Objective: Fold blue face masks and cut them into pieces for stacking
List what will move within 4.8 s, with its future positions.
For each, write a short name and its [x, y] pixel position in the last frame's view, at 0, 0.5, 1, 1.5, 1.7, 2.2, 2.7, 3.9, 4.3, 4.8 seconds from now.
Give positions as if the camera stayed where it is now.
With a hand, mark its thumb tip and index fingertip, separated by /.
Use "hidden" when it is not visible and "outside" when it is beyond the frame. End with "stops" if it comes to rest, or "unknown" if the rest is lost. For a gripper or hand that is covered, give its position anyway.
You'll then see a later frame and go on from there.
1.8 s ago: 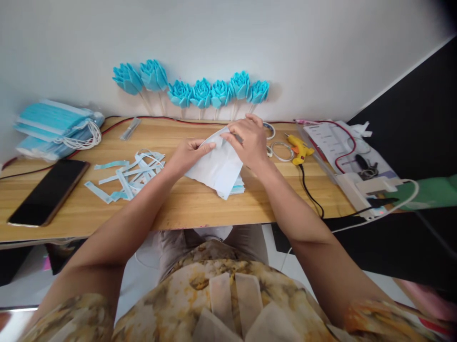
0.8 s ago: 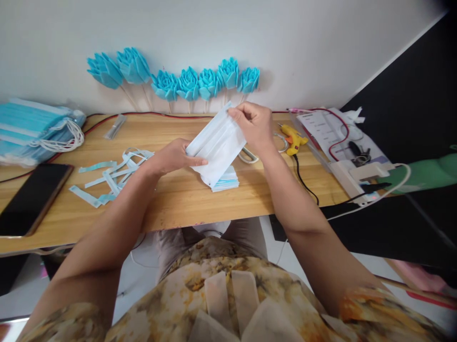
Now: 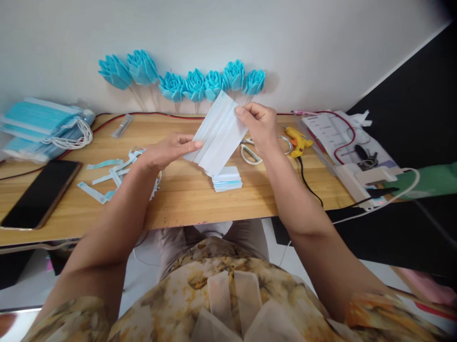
pale blue face mask sheet: [218, 134] [218, 137] [195, 120] [169, 118] [167, 115] [165, 116] [164, 112] stops
white-handled scissors: [250, 152] [250, 152] [250, 152] [250, 152] [246, 148] [252, 129] [222, 144] stops
left hand: [207, 145]/[204, 151] [215, 161]/[207, 158] [203, 129]/[200, 131] [174, 111]/[170, 114] [166, 108]/[165, 110] [163, 112]/[161, 109] [171, 111]/[162, 99] [190, 123]/[178, 118] [189, 122]/[177, 115] [188, 120]/[175, 112]
right hand: [237, 105]/[236, 119] [234, 105]/[231, 120] [209, 139]/[205, 128] [238, 131]/[232, 121] [251, 149]/[251, 141] [249, 140]/[246, 124] [227, 152]/[214, 157] [218, 157]/[210, 148] stops

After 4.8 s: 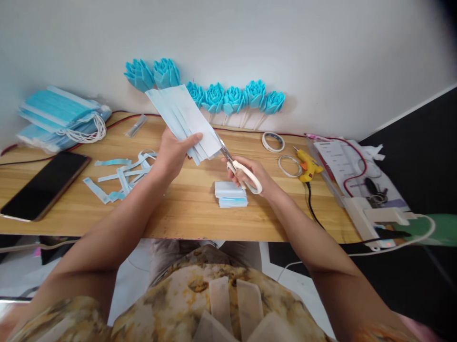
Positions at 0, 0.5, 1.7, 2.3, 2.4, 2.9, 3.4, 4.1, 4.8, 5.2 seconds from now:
pale blue face mask sheet: [184, 123] [184, 122] [189, 123] [195, 128] stops
left hand: [204, 133]/[191, 123] [203, 134]/[191, 123] [212, 140]/[196, 126] [212, 141]/[199, 127] [212, 141]/[198, 127] [212, 140]/[197, 127] [212, 140]/[197, 126] [210, 138]/[195, 126] [209, 138]/[194, 126] [211, 142]/[196, 127]

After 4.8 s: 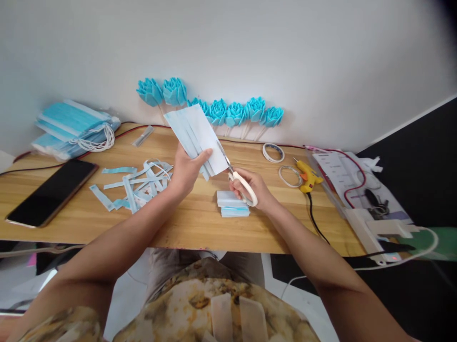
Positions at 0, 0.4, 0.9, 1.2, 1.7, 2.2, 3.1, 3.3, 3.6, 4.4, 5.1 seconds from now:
pale blue face mask sheet: [197, 140] [198, 139] [205, 144] [204, 147] [205, 147] [205, 146] [211, 157] [212, 158] [212, 159] [210, 159] [215, 164]
left hand: [212, 149]/[199, 138] [215, 153]/[200, 138] [217, 154]/[206, 141] [218, 156]/[206, 144] [218, 155]/[205, 143] [217, 151]/[209, 144] [220, 153]/[215, 154] [221, 155]/[216, 155] [220, 154]/[216, 154] [217, 148]/[213, 149] [221, 153]/[215, 153]

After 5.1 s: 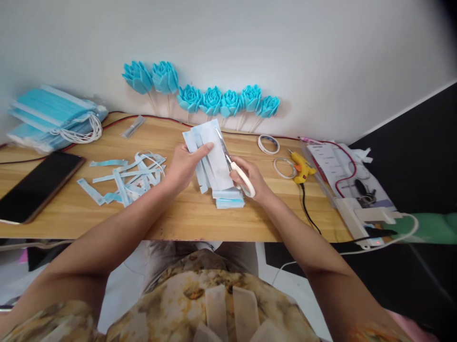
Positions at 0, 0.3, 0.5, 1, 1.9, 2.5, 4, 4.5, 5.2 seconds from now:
pale blue face mask sheet: [209, 156] [210, 157] [210, 158] [203, 155] [208, 166] [207, 165] [202, 163] [210, 150] [211, 128]
white-handled scissors: [234, 167] [234, 168] [233, 167] [230, 169] [232, 169] [233, 168] [272, 164] stops
right hand: [227, 173]/[220, 164] [226, 171]/[220, 165] [224, 170]/[218, 164] [220, 176]/[216, 164] [224, 172]/[221, 166] [223, 172]/[218, 160] [204, 141]/[198, 129] [225, 146]/[222, 133] [225, 132]/[224, 133]

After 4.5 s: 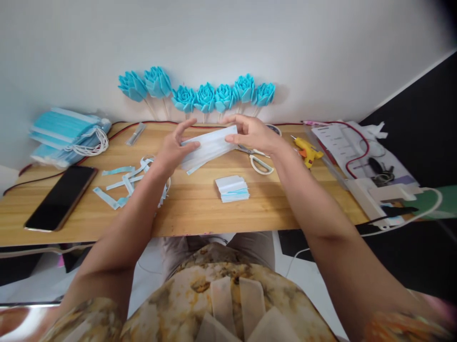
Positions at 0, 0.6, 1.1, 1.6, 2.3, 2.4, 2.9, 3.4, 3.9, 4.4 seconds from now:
pale blue face mask sheet: [208, 147] [207, 125] [212, 149] [215, 143] [206, 132] [209, 131] [215, 127] [210, 125] [212, 130] [201, 137]
left hand: [202, 144]/[195, 121] [193, 127]/[196, 123] [210, 139]/[207, 144] [196, 129]/[200, 143] [181, 121]/[198, 127] [193, 127]/[203, 127] [209, 143]/[205, 140] [208, 144]/[203, 142] [207, 140]/[204, 139] [181, 118]/[197, 125]
right hand: [222, 141]/[218, 129] [221, 127]/[221, 129] [218, 124]/[217, 134] [239, 107]/[239, 128] [224, 117]/[230, 135] [228, 113]/[232, 133] [238, 107]/[243, 127] [239, 105]/[226, 124] [233, 108]/[231, 122] [226, 126]/[229, 136]

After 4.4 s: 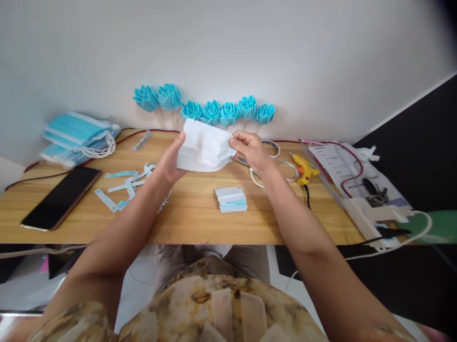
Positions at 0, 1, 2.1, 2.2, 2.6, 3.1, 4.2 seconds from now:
pale blue face mask sheet: [205, 147] [207, 148] [208, 142] [210, 139] [212, 137] [210, 138] [198, 139]
left hand: [189, 130]/[203, 137] [183, 133]/[184, 143] [178, 129]/[181, 140] [174, 128]/[184, 136] [197, 139]/[187, 131] [184, 131]/[183, 128] [211, 156]/[218, 140]
right hand: [229, 139]/[231, 148] [233, 130]/[239, 149] [238, 129]/[245, 148] [242, 127]/[247, 146] [244, 126]/[247, 146] [240, 129]/[242, 148] [229, 133]/[231, 150]

